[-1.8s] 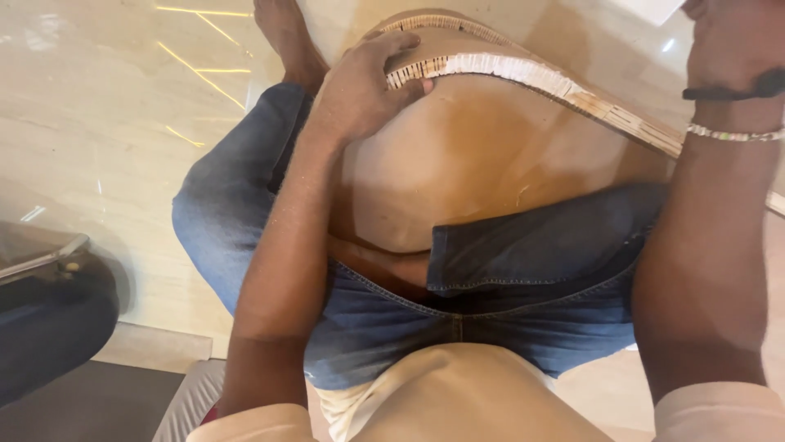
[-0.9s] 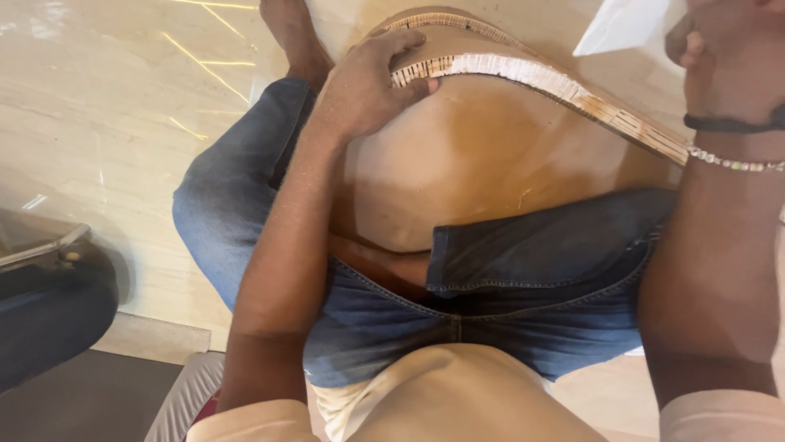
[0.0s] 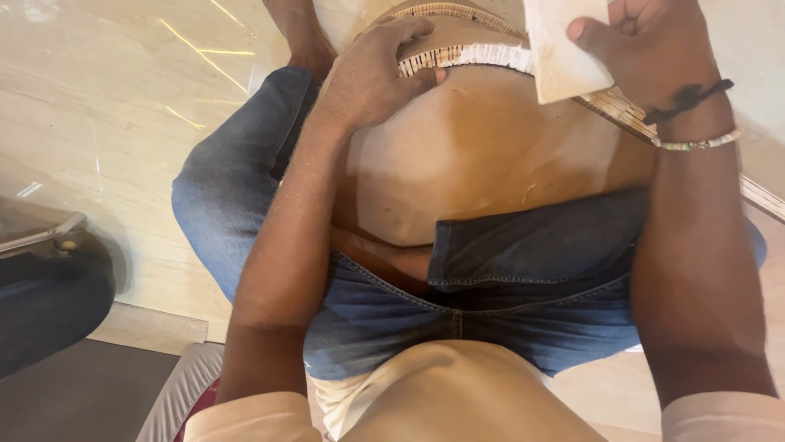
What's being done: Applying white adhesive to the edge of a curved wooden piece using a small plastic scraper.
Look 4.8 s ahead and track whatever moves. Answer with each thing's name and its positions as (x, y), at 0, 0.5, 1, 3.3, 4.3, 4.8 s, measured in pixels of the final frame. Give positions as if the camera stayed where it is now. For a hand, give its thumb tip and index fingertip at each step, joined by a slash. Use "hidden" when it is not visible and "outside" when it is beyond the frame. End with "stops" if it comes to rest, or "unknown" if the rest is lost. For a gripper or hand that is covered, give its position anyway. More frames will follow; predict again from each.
white plastic scraper card: (569, 42) (610, 19) (553, 62) outside outside (522, 9)
left hand: (442, 76)/(422, 25) (443, 74)/(422, 24) (444, 76)/(424, 25) (434, 80)/(417, 27) (451, 68)/(402, 26) (444, 50)/(404, 39)
right hand: (581, 30)/(615, 47) (652, 22)/(656, 22) (583, 60)/(577, 57) outside outside outside

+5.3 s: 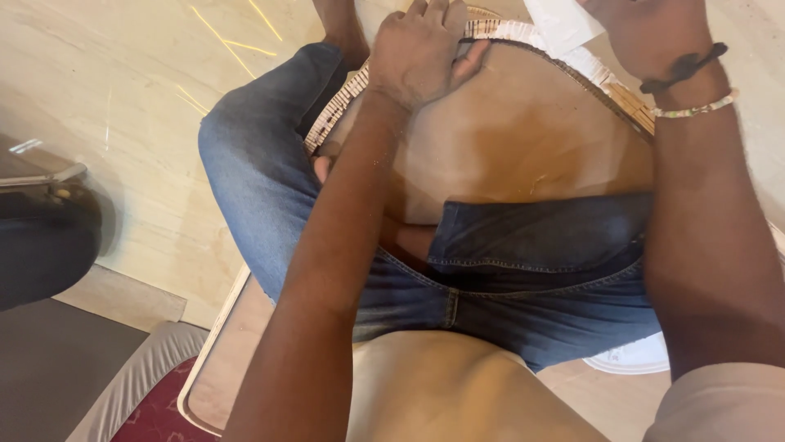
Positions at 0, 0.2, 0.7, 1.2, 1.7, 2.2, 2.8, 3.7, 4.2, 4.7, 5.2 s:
white plastic scraper card: (563, 17) (570, 22) (595, 31) (655, 52) (623, 40) (615, 38) (609, 42) (614, 41) (623, 27) (621, 25) (597, 25)
right hand: outside/(606, 6) (597, 5)/(613, 11) (613, 15)/(632, 26) (665, 64)/(716, 88) (656, 17)/(649, 35) (642, 16)/(640, 46) (635, 21)/(630, 36) (635, 26)/(674, 29) (660, 21)/(665, 21) (651, 4)/(662, 7) (642, 7)/(650, 16)

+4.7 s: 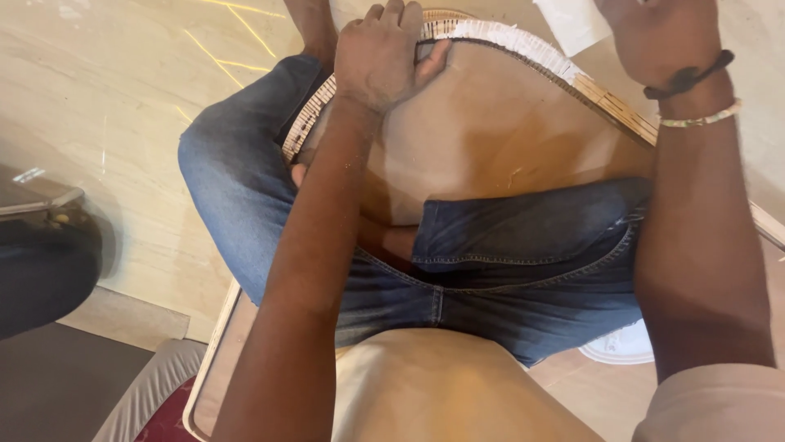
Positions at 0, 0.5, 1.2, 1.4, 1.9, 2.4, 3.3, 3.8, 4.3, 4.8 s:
white plastic scraper card: (574, 17) (551, 19) (524, 23) (546, 19) (515, 28) (426, 3) outside (413, 15) (426, 9) (427, 28)
left hand: (445, 41)/(409, 20) (445, 42)/(411, 16) (445, 39)/(413, 2) (444, 40)/(410, 8) (446, 42)/(409, 23) (350, 70)/(318, 63) (329, 64)/(287, 61) (339, 53)/(296, 57) (330, 52)/(289, 43) (344, 60)/(307, 40)
right hand: outside outside/(602, 5) (564, 17)/(571, 5) (583, 9)/(597, 16) (550, 28)/(563, 7) (443, 24)/outside (440, 5)/outside (441, 16)/outside (450, 15)/outside (455, 30)/outside

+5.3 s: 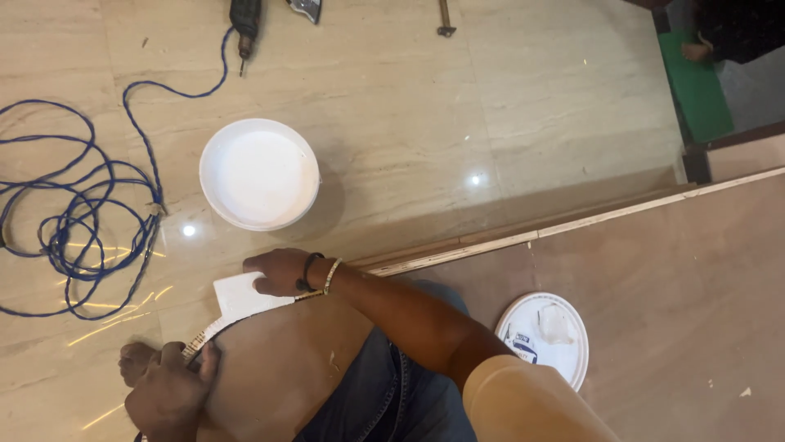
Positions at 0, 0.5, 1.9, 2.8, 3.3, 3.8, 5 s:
white plastic scraper card: (247, 296) (293, 256) (293, 236) (287, 229) (287, 223) (309, 251) (288, 277)
left hand: (210, 346)/(180, 351) (240, 327)/(216, 338) (247, 303)/(218, 312) (247, 300)/(218, 309) (246, 300)/(217, 311) (247, 302)/(218, 310) (226, 309)/(203, 319)
right hand: (257, 285)/(249, 275) (302, 245)/(302, 227) (300, 228)/(306, 216) (290, 225)/(293, 212) (290, 220)/(301, 212) (308, 275)/(303, 244) (292, 289)/(295, 273)

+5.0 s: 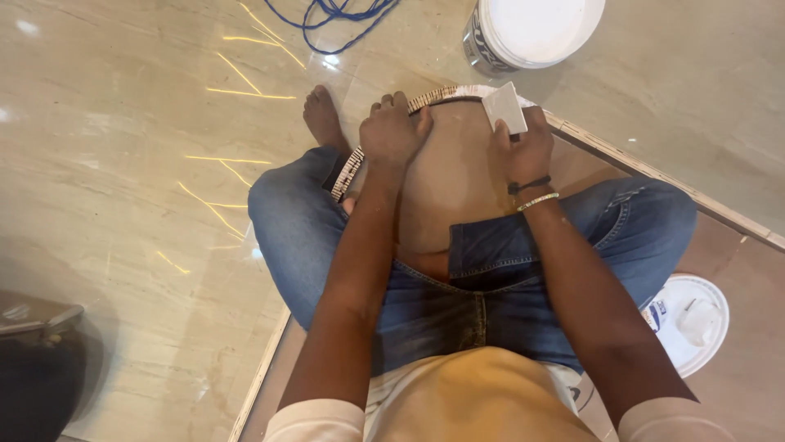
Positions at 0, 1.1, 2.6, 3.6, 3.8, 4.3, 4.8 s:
white plastic scraper card: (504, 109) (480, 100) (488, 73) (553, 80) (581, 87) outside outside
left hand: (427, 108)/(400, 106) (424, 106)/(387, 113) (386, 107)/(356, 103) (381, 91)/(359, 83) (397, 108)/(371, 92) (412, 84)/(391, 69) (410, 70)/(391, 55)
right hand: (500, 123)/(513, 109) (476, 102)/(471, 103) (496, 66)/(492, 60) (552, 82)/(569, 77) (584, 95)/(604, 82) outside outside

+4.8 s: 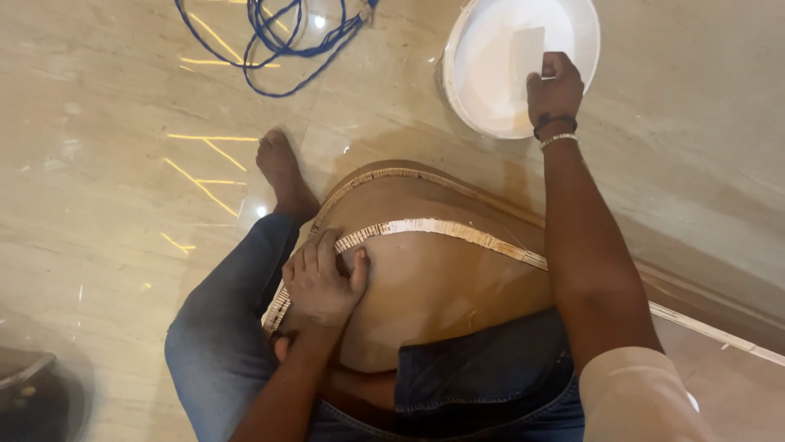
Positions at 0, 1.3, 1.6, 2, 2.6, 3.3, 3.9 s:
white plastic scraper card: (530, 64) (626, 164) (517, 192) (438, 220) (428, 220) (430, 214) (423, 229)
left hand: (359, 246)/(336, 229) (361, 258)/(335, 243) (354, 258)/(328, 241) (352, 257)/(324, 239) stops
right hand: (533, 74)/(542, 63) (621, 186)/(641, 155) (529, 187)/(532, 180) (445, 224)/(452, 209) (434, 225)/(443, 212) (437, 221)/(446, 209) (442, 234)/(446, 226)

